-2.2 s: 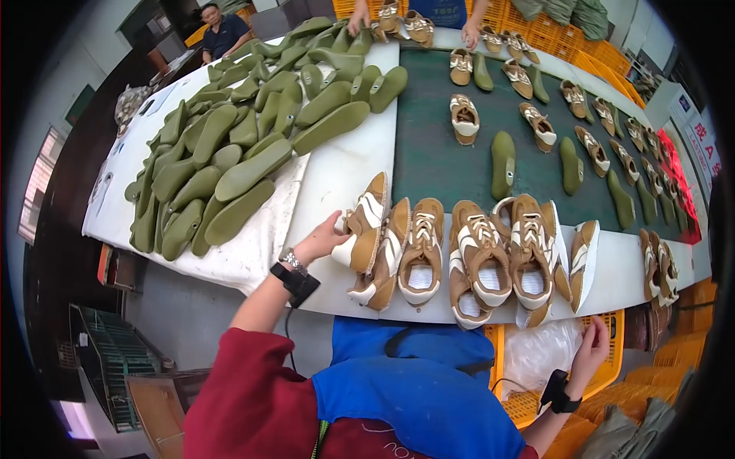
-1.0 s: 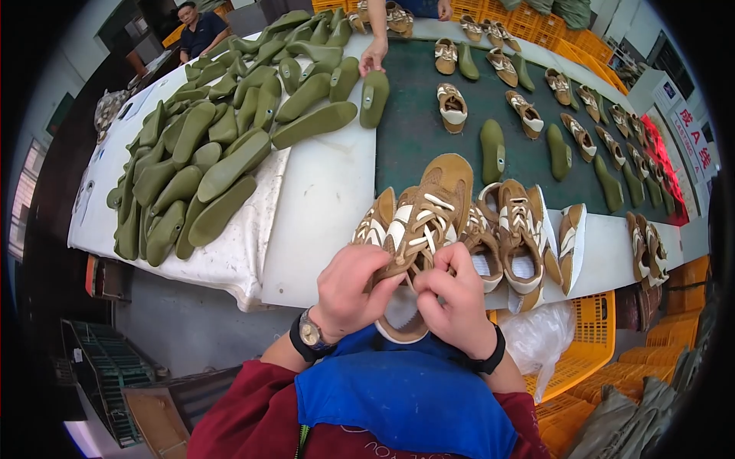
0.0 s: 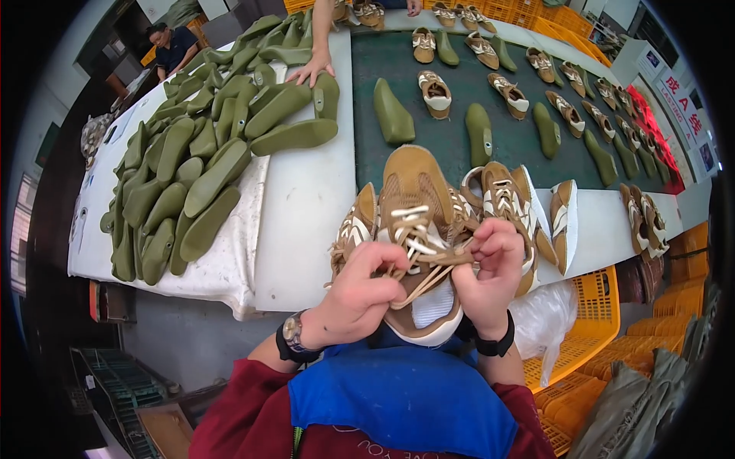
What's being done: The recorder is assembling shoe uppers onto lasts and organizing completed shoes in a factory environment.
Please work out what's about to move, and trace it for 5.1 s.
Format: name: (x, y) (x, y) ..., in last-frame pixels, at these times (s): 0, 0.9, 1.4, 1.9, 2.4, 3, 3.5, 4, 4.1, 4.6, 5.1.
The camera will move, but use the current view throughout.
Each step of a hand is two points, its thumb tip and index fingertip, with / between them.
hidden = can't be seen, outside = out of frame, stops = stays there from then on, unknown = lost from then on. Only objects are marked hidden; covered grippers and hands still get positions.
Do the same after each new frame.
brown and white shoe upper: (417, 235) (577, 296) (597, 286) (628, 333) (627, 341) (466, 234) (371, 221) (325, 180) (335, 161) (372, 96) (378, 97)
green shoe last: (393, 112) (399, 108) (386, 110) (373, 129) (369, 131) (394, 133) stops
left hand: (389, 295)/(398, 299) (415, 152)/(410, 125) (394, 136)/(385, 112) (374, 137)/(372, 119) (366, 154)/(364, 139) (413, 324)/(430, 257) (383, 298)/(366, 251) (335, 238)/(315, 208) (341, 212)/(323, 185) (384, 105)/(367, 95) (401, 132)/(389, 110)
right hand: (456, 260)/(481, 245) (586, 311)/(596, 303) (601, 306)/(610, 298) (637, 349)/(646, 350) (638, 361)/(647, 361) (483, 260)/(488, 251) (403, 269)/(405, 234) (490, 327)/(499, 312) (485, 332)/(496, 318) (477, 313)/(485, 317) (472, 321)/(484, 315)

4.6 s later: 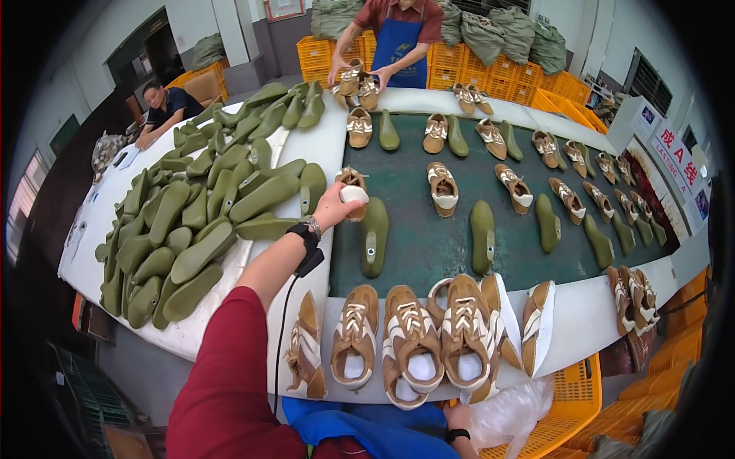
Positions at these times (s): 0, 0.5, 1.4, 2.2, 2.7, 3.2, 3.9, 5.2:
brown and white shoe upper: (353, 193) (372, 189) stops
bunch of brown shoe uppers: (356, 84) (356, 84) (356, 84) (263, 205) (247, 206) (355, 350) (353, 365) (309, 348)
pile of brown shoe uppers: (436, 339) (436, 339) (436, 339) (436, 339) (436, 339) (436, 339) (436, 339) (461, 329)
brown and white shoe upper: hidden hidden hidden hidden hidden hidden (389, 355) (371, 332)
left hand: (361, 205)/(348, 191) (378, 230)/(369, 206) (284, 265)/(284, 243) (239, 205)/(232, 196) (250, 284)/(205, 227) (301, 315)/(314, 289) (317, 346)/(319, 310) (259, 356)/(248, 318)
right hand: (444, 403)/(453, 407) (440, 409)/(454, 403) (500, 443)/(499, 441) (275, 221)/(291, 224) (283, 276)/(287, 245) (415, 343)/(394, 324) (425, 412)/(418, 384) (469, 382)/(496, 340)

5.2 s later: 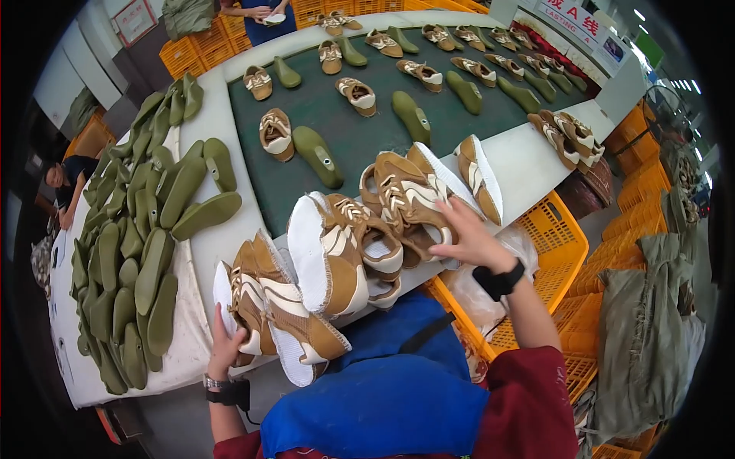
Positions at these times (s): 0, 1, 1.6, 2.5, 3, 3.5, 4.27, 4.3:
bunch of brown shoe uppers: (281, 301) (296, 291) (370, 234) (352, 229) (353, 244) stops
brown and white shoe upper: (479, 178) (472, 149) (497, 175) (504, 179) stops
pile of brown shoe uppers: (404, 212) (406, 205) (453, 180) (448, 167) (455, 175) stops
brown and white shoe upper: (325, 258) (325, 258) (396, 182) (400, 182) (396, 212) (386, 201) stops
brown and white shoe upper: hidden hidden hidden (456, 278) (456, 278) (450, 301) (528, 237) (528, 221)
brown and white shoe upper: hidden hidden hidden (410, 283) (410, 283) (410, 283) (302, 269) (307, 252)
left hand: (243, 332)/(216, 304) (256, 320)/(237, 296) (330, 262)/(326, 247) (342, 273)/(315, 234) (379, 240)/(385, 196) (364, 255)/(366, 211) (225, 206)/(240, 201) (221, 192)/(237, 187)
right hand: (434, 253)/(438, 203) (490, 184)/(488, 171) (509, 212)/(506, 205) (415, 170)/(416, 162) (438, 209)/(432, 195) (452, 335)/(462, 309) (541, 254)/(537, 247) (548, 234)/(543, 224)

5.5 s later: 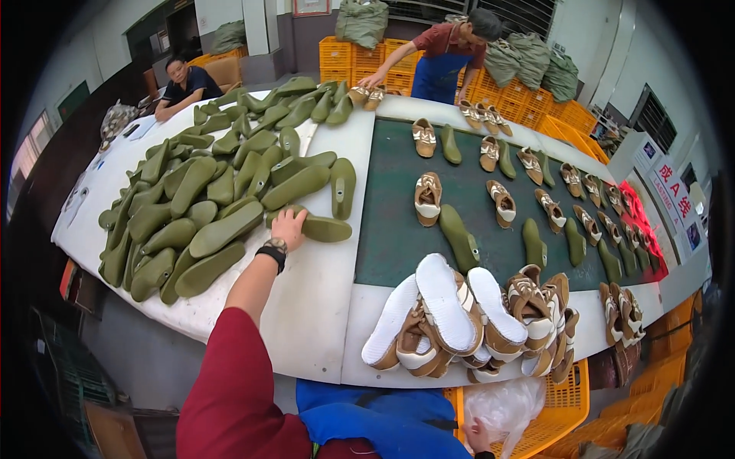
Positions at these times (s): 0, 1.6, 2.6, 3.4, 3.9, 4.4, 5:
green shoe last: (310, 226) (374, 240) (373, 233) (391, 229) stops
brown and white shoe upper: (449, 303) (449, 303) (449, 303) (431, 307) (357, 322) (368, 320) (380, 323)
left hand: (299, 237)/(305, 212) (372, 247)/(379, 233) (369, 245)/(372, 226) (434, 358)/(451, 320) (341, 411)/(294, 356) (340, 355)/(330, 323) (351, 354)/(346, 339)
right hand: (465, 426)/(471, 420) (447, 411)/(451, 410) (441, 409)/(447, 407) (465, 418)/(464, 413) (376, 343)/(378, 307) (377, 343)/(403, 302) (369, 361)/(371, 345)

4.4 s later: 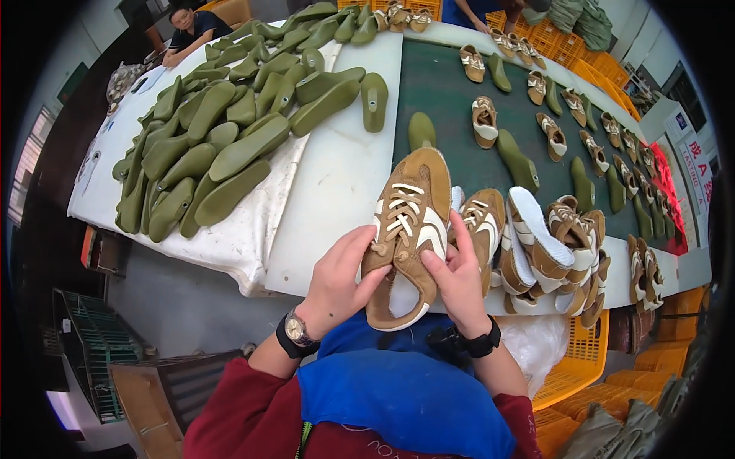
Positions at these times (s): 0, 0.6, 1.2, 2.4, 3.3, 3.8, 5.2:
brown and white shoe upper: (408, 235) (423, 237) (434, 238) (419, 259) (405, 251) (434, 238) (432, 236)
left hand: (382, 269)/(372, 230) (394, 267)/(391, 248) (401, 287)/(403, 271) (393, 262)/(395, 268) (383, 276)/(384, 269) (384, 279)/(389, 266) (380, 232)/(365, 190)
right hand: (424, 255)/(451, 211) (415, 276)/(419, 256) (417, 285)/(427, 264) (411, 293)/(419, 287) (398, 282)/(399, 275) (417, 286)/(421, 278) (412, 290)/(409, 291)

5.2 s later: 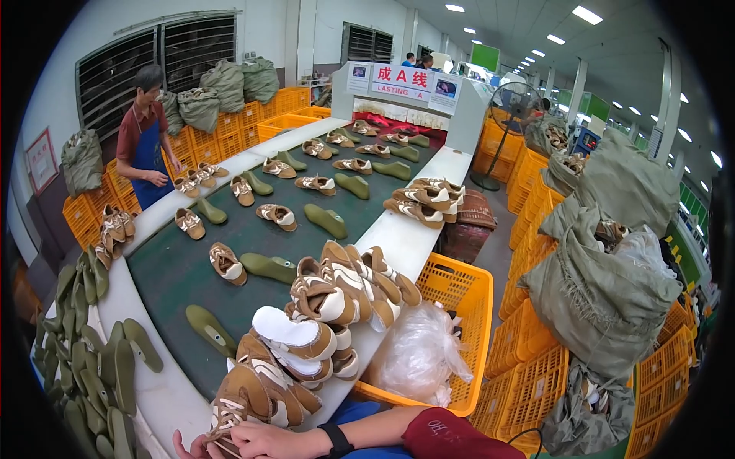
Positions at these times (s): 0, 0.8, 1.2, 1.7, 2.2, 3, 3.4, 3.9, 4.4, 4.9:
brown and white shoe upper: (235, 415) (224, 404) (215, 406) (217, 409) (227, 425) (219, 422) (221, 399) (223, 402) (235, 387) (218, 407)
left hand: (211, 444)/(179, 431) (236, 436)/(219, 423) (224, 440)/(218, 434) (227, 437)/(220, 428) (240, 451)/(236, 444) (247, 455)/(242, 449) (243, 437)/(216, 419) (215, 434)/(213, 423) (229, 427)/(222, 414) (236, 439)/(196, 418)
right hand: outside (235, 438)/(224, 427) (232, 441)/(223, 431) (232, 434)/(225, 428) (239, 437)/(243, 434) (246, 437)/(227, 420) (241, 437)/(224, 426) (240, 438)/(218, 421) (238, 435)/(227, 422) (260, 416)/(219, 399)

